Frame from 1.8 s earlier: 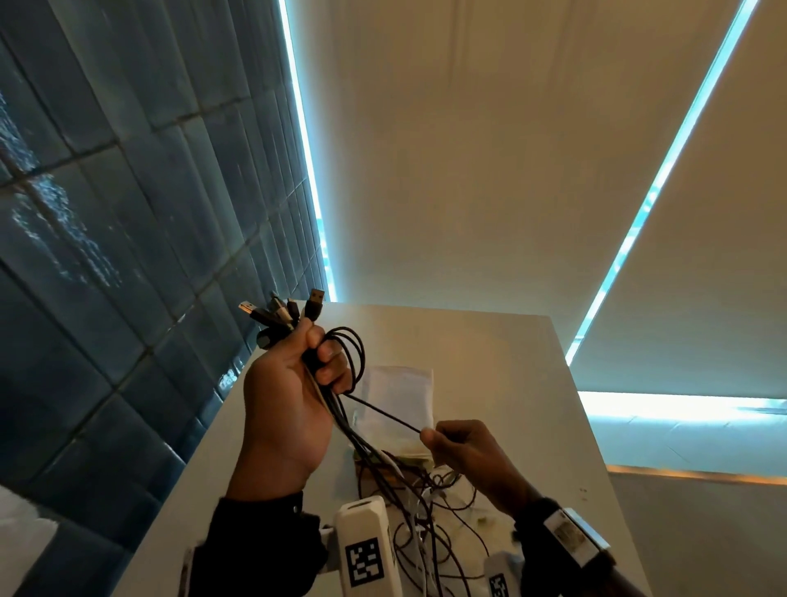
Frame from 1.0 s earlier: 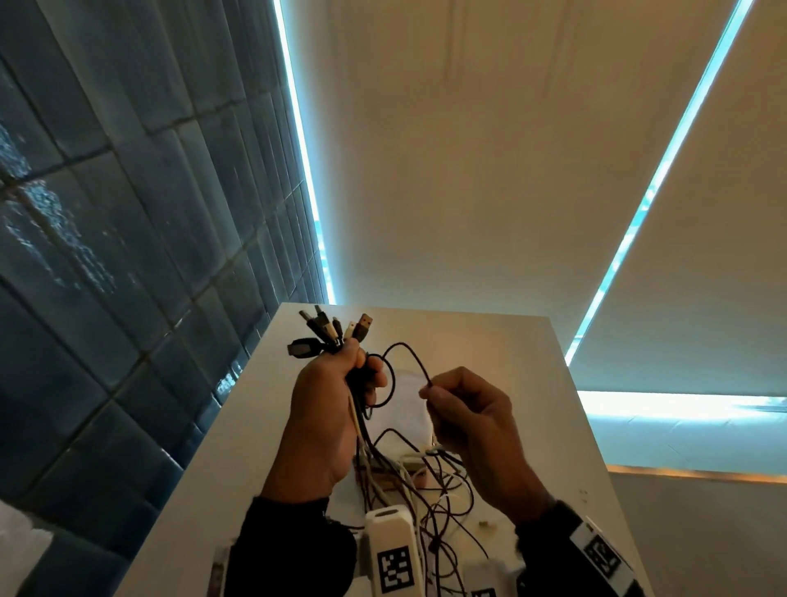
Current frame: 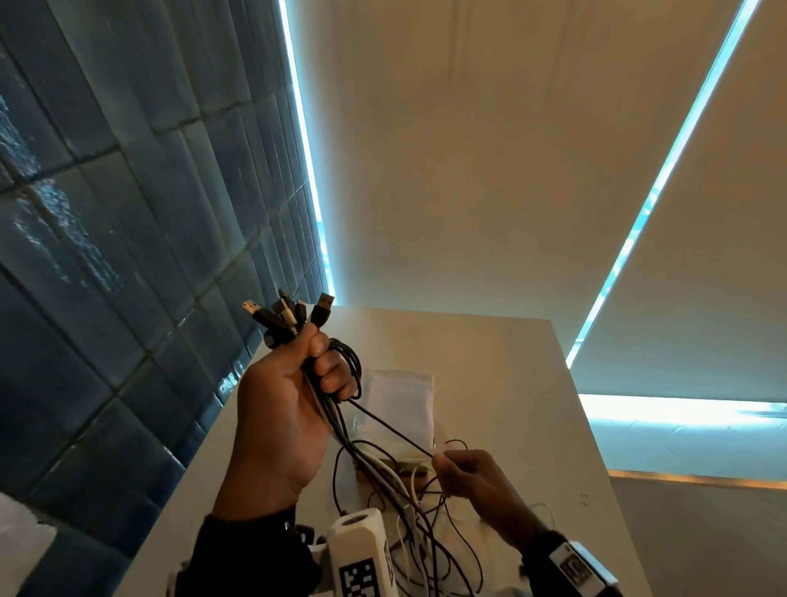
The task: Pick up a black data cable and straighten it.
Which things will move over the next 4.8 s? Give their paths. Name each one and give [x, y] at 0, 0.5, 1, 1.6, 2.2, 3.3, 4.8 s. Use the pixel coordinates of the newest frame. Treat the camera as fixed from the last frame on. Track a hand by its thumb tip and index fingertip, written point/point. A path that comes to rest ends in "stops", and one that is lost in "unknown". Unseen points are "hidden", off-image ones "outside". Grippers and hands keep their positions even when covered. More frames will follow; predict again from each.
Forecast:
bundle of black and white data cables: [322, 389] [354, 408] [365, 401] [298, 393] [362, 406] [327, 399] [324, 383]
black data cable: [386, 425] [412, 366] [401, 408] [372, 428] [398, 391] [400, 341] [399, 358]
left hand: [309, 324]/[317, 353] [354, 354]/[364, 377] [360, 347]/[370, 375] [282, 328]/[288, 355] [361, 351]/[369, 372] [326, 341]/[331, 364] [319, 323]/[324, 350]
right hand: [436, 457]/[439, 493] [445, 408]/[436, 418] [411, 416]/[407, 435] [430, 460]/[436, 491] [406, 400]/[408, 410] [438, 399]/[431, 415] [450, 388]/[442, 403]

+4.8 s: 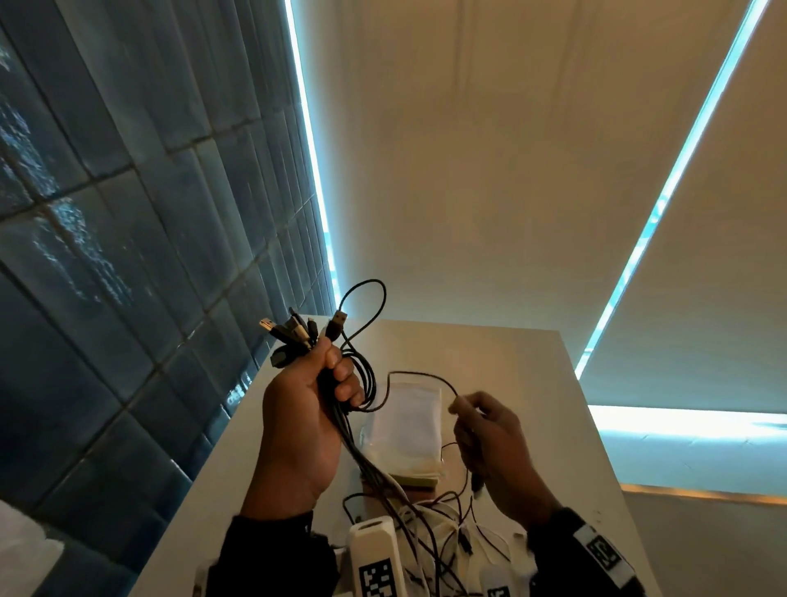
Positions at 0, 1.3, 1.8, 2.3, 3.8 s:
bundle of black and white data cables: [331, 399] hidden hidden [355, 405] hidden
black data cable: [406, 373] hidden hidden [432, 468] hidden

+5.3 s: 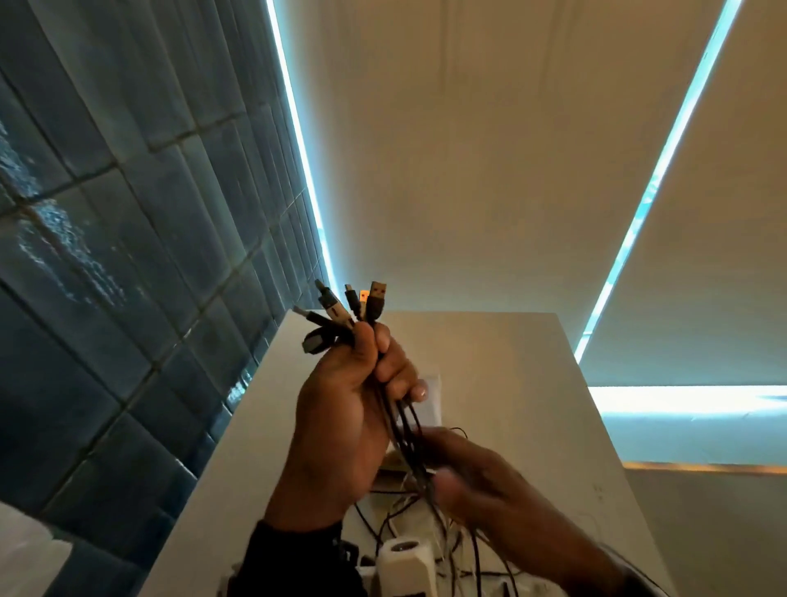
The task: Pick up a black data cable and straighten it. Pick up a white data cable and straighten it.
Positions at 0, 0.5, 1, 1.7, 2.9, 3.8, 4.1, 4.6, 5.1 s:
bundle of black and white data cables: [389, 400] [331, 418] [361, 415] [406, 417] [370, 409] [365, 389] [359, 394] [345, 400] [357, 400]
white data cable: [553, 510] [553, 510] [553, 510] [469, 383] [413, 423] [398, 362] [405, 409] [408, 418] [406, 343]
left hand: [372, 323]/[386, 352] [288, 333]/[299, 356] [334, 321]/[346, 345] [408, 339]/[408, 368] [345, 320]/[363, 348] [353, 321]/[385, 320] [338, 311]/[350, 333] [321, 307]/[334, 333] [342, 324]/[356, 345]

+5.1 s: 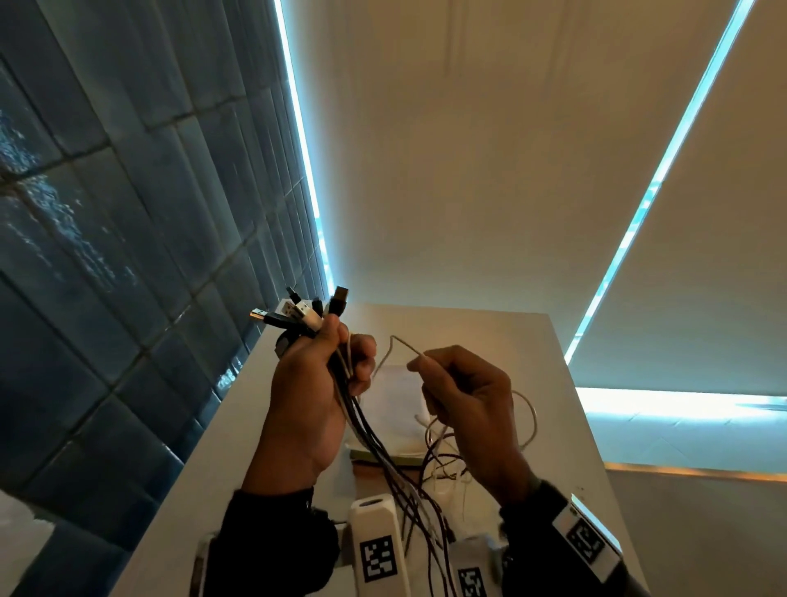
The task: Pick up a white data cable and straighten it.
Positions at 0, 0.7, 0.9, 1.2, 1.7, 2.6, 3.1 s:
bundle of black and white data cables: [346, 394] [342, 397] [336, 397] [319, 395] [320, 396] [331, 399] [302, 397]
white data cable: [396, 340] [396, 409] [396, 410] [387, 412] [418, 399] [389, 414] [383, 417]
left hand: [334, 317]/[346, 339] [323, 313]/[332, 340] [319, 315]/[326, 342] [296, 312]/[305, 338] [308, 310]/[315, 337] [319, 317]/[330, 343] [285, 306]/[296, 336]
right hand: [424, 362]/[413, 369] [428, 430]/[428, 451] [435, 438]/[434, 454] [433, 441]/[433, 459] [441, 422]/[436, 439] [421, 434]/[417, 454] [441, 445]/[437, 464]

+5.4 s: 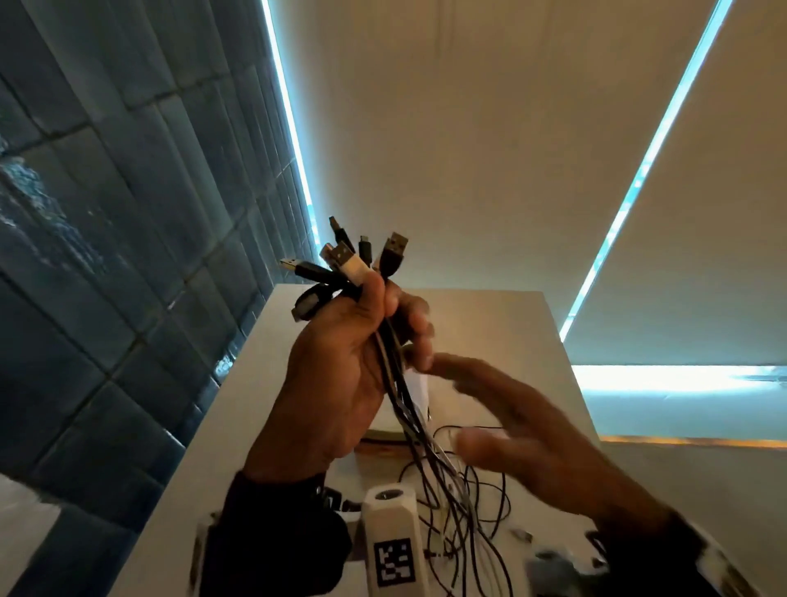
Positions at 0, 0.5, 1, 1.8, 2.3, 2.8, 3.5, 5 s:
bundle of black and white data cables: hidden [337, 393] [332, 387] [323, 389] [352, 391] [356, 389] [328, 366] [307, 385]
white data cable: [523, 537] [523, 537] [523, 537] [517, 524] [455, 363] [387, 336] [383, 385] [381, 432]

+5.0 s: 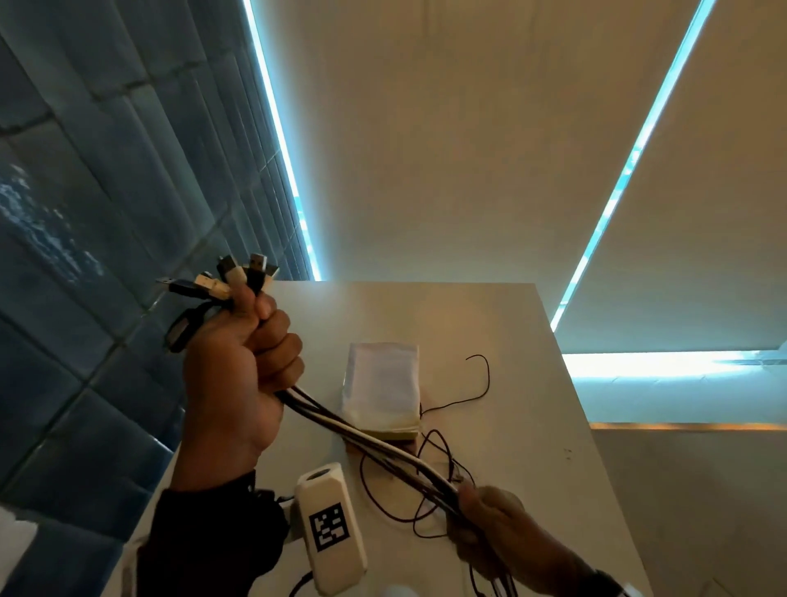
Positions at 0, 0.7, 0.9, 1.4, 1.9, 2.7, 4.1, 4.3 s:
bundle of black and white data cables: [290, 394] [286, 407] [282, 404] [330, 400] [342, 405] [328, 368] [335, 353] [331, 345]
white data cable: [369, 441] [357, 459] [352, 458] [379, 445] hidden hidden hidden hidden
white data cable: hidden [488, 488] [485, 490] [473, 371] [375, 352] [371, 378] [394, 419] hidden
left hand: [245, 278]/[265, 317] [269, 287]/[286, 328] [267, 289]/[281, 325] [337, 304]/[348, 328] [359, 306]/[375, 333] [317, 261]/[318, 322] [308, 251]/[333, 284] [290, 235]/[310, 270]
right hand: [453, 467]/[468, 522] [482, 485]/[478, 475] [480, 488]/[488, 490] [476, 379]/[461, 383] [393, 358]/[385, 378] [396, 397]/[397, 418] [397, 339]/[366, 336] [340, 375]/[343, 397]

